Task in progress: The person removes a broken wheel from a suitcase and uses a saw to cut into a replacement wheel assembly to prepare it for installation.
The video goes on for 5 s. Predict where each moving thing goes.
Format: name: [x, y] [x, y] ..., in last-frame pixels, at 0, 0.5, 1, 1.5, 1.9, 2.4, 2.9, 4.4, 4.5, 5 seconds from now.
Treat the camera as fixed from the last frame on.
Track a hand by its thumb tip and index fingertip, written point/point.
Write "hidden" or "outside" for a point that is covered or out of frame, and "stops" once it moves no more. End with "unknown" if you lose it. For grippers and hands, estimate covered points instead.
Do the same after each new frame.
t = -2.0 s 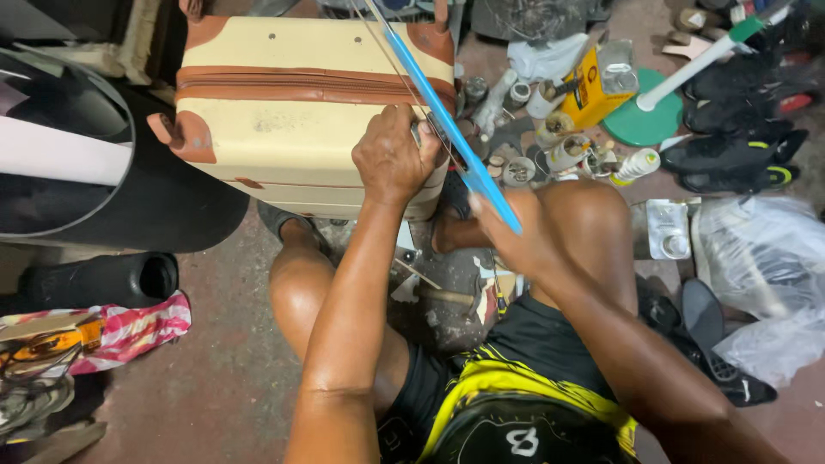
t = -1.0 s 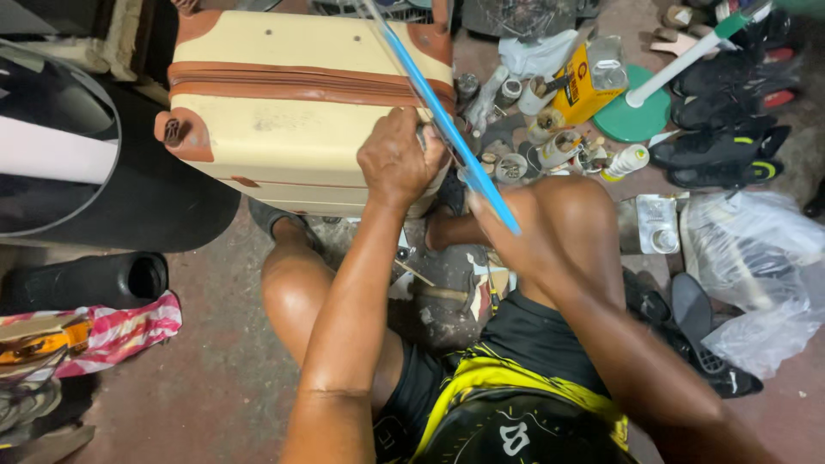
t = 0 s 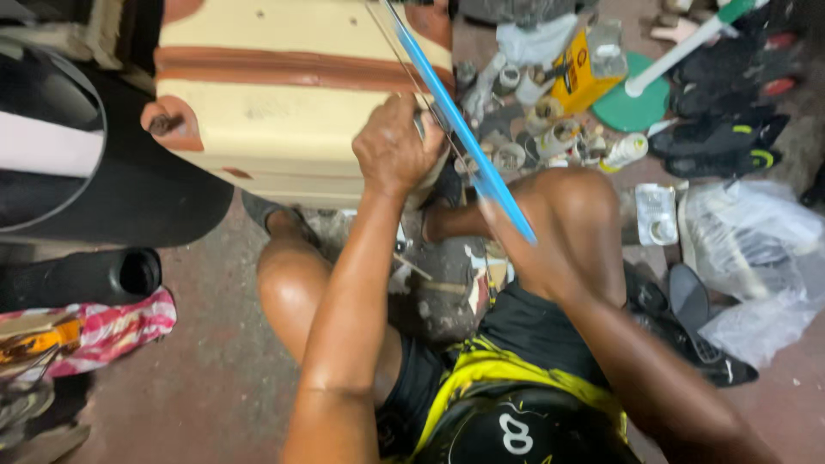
blue hacksaw: [451, 116] [452, 119] [456, 128] [463, 146] [427, 56] [441, 85] [454, 95] [468, 126] [508, 172] [515, 187]
right hand: [499, 231]/[499, 242] [507, 217]/[504, 223] [504, 231]/[506, 242] [514, 244]/[511, 250] [484, 189]/[489, 204] [481, 192]/[489, 221] [511, 215]/[514, 224] [525, 235]/[532, 252] [555, 289]/[562, 303] [541, 291]/[542, 302]

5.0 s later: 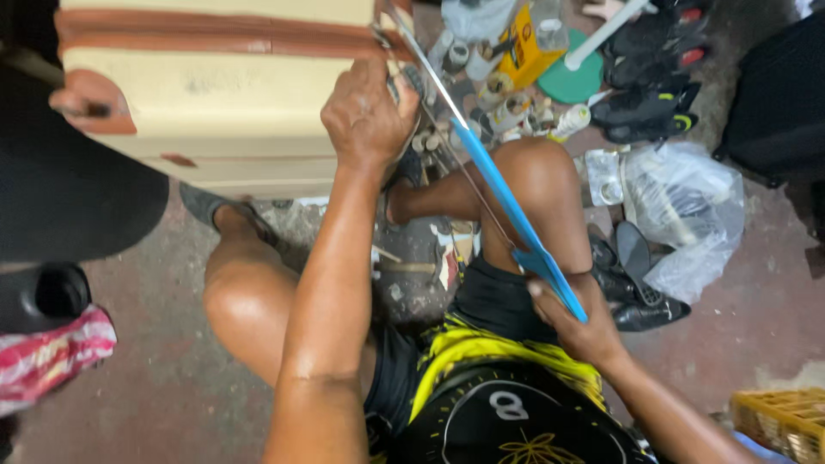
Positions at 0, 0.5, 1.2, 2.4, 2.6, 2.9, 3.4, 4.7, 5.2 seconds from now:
blue hacksaw: [491, 173] [495, 175] [417, 55] [477, 161] [480, 184] [466, 159] [485, 177] [406, 29] [425, 42]
right hand: [520, 274]/[520, 285] [530, 284]/[536, 299] [465, 186]/[470, 202] [505, 247]/[500, 253] [512, 256]/[505, 257] [498, 252]/[497, 250] [514, 269]/[504, 257] [462, 168]/[469, 184] [488, 201]/[486, 203]

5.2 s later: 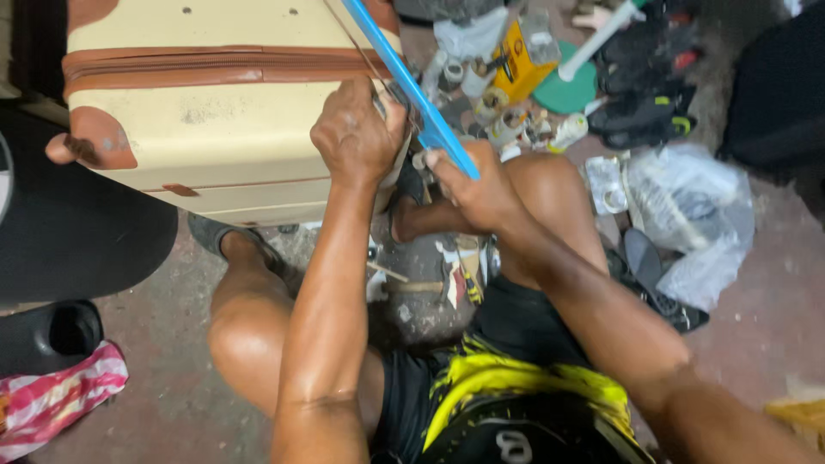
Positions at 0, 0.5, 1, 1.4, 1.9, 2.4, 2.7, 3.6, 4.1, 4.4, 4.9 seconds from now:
blue hacksaw: [393, 62] [395, 61] [391, 67] [400, 63] [411, 57] [405, 62] [488, 189] [481, 178] [485, 179] [409, 79] [412, 94]
left hand: [391, 96]/[374, 101] [379, 91]/[363, 96] [380, 100]/[365, 107] [389, 93]/[373, 93] [385, 84]/[367, 78] [383, 87]/[364, 85] [378, 85]/[361, 79] [381, 80]/[363, 82] [386, 89]/[370, 88] [395, 90]/[375, 87] [387, 87]/[369, 85]
right hand: [468, 207]/[468, 209] [457, 194]/[460, 216] [454, 202]/[459, 218] [478, 222]/[480, 226] [448, 179]/[449, 188] [435, 152]/[446, 169] [511, 261]/[512, 275] [521, 280]/[523, 291] [518, 276]/[510, 280] [465, 180]/[465, 189] [465, 192]/[464, 199]

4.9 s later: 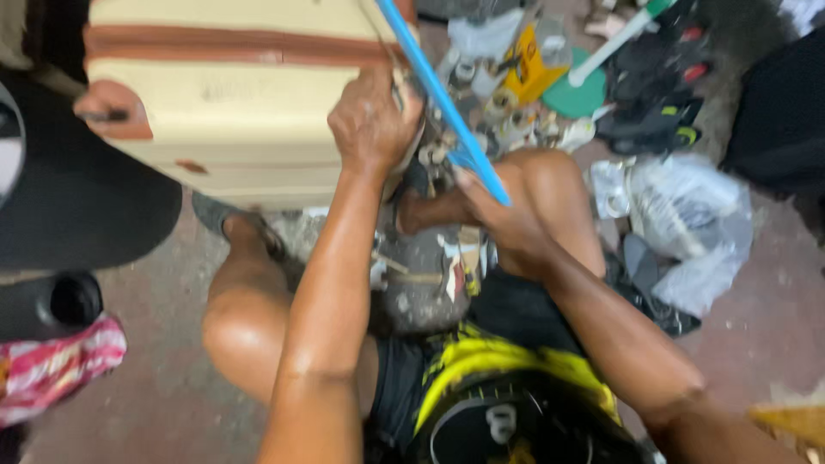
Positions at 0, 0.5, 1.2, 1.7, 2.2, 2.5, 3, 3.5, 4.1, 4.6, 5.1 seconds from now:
blue hacksaw: [429, 80] [436, 100] [507, 162] [512, 171] [495, 171] [460, 102] [448, 94] [449, 98] [498, 159] [487, 164] [478, 167]
left hand: [405, 72]/[387, 69] [400, 71]/[382, 74] [412, 68]/[385, 83] [407, 65]/[391, 66] [408, 76]/[397, 66] [407, 66]/[394, 65] [402, 60]/[389, 51] [404, 68]/[386, 67] [402, 67]/[386, 59] [399, 76]/[377, 66] [400, 77]/[381, 79]
right hand: [478, 182]/[477, 189] [467, 178]/[469, 184] [542, 266]/[548, 283] [529, 256]/[536, 272] [518, 266]/[516, 277] [487, 194]/[489, 203] [486, 188]/[489, 204] [484, 184]/[485, 200] [536, 260]/[533, 269] [512, 261]/[506, 257] [528, 274]/[523, 270]

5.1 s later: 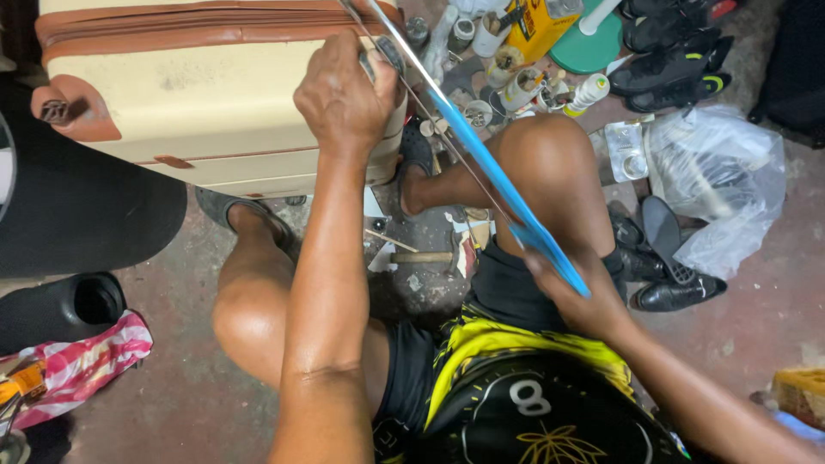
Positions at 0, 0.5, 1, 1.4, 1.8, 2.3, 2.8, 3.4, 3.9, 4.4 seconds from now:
blue hacksaw: [472, 144] [471, 131] [470, 128] [419, 63] outside [395, 20] [411, 28] [429, 51] [431, 68] [433, 56]
left hand: [380, 51]/[361, 54] [379, 47]/[355, 49] [385, 53]/[365, 58] [383, 45]/[362, 44] [378, 29]/[354, 30] [382, 27]/[357, 15] [386, 32]/[364, 33] [381, 32]/[359, 29] [379, 33]/[360, 28] [383, 32]/[360, 18]
right hand: [527, 256]/[522, 251] [512, 242]/[513, 248] [518, 233]/[524, 246] [461, 161]/[476, 180] [451, 124]/[457, 139] [447, 137]/[459, 149] [452, 142]/[462, 157] [476, 153]/[488, 174] [473, 159]/[483, 176] [480, 159]/[485, 171]

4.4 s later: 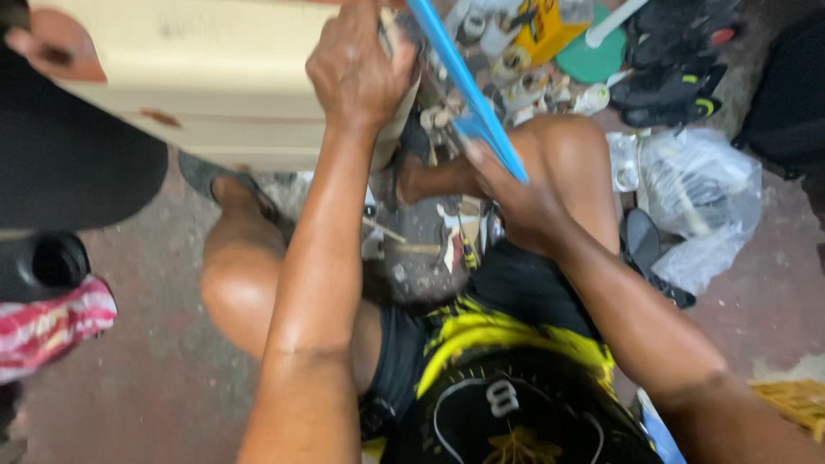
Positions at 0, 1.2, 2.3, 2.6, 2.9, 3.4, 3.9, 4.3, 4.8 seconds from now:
blue hacksaw: [447, 54] [496, 151] [470, 95] [486, 116] [415, 5] [409, 3] [421, 11] [460, 72] [480, 100]
left hand: [401, 24]/[380, 7] [397, 31]/[376, 20] [408, 39]/[385, 38] [408, 39]/[383, 34] [408, 31]/[384, 30] [405, 30]/[380, 30] [403, 31]/[380, 15] [398, 33]/[375, 25] [401, 27]/[377, 15]
right hand: [483, 160]/[486, 173] [537, 234]/[532, 235] [492, 184]/[505, 199] [517, 208]/[517, 215] [480, 128]/[480, 138] [478, 123]/[476, 130] [461, 121]/[473, 144] [495, 172]/[501, 185] [507, 189]/[503, 194]

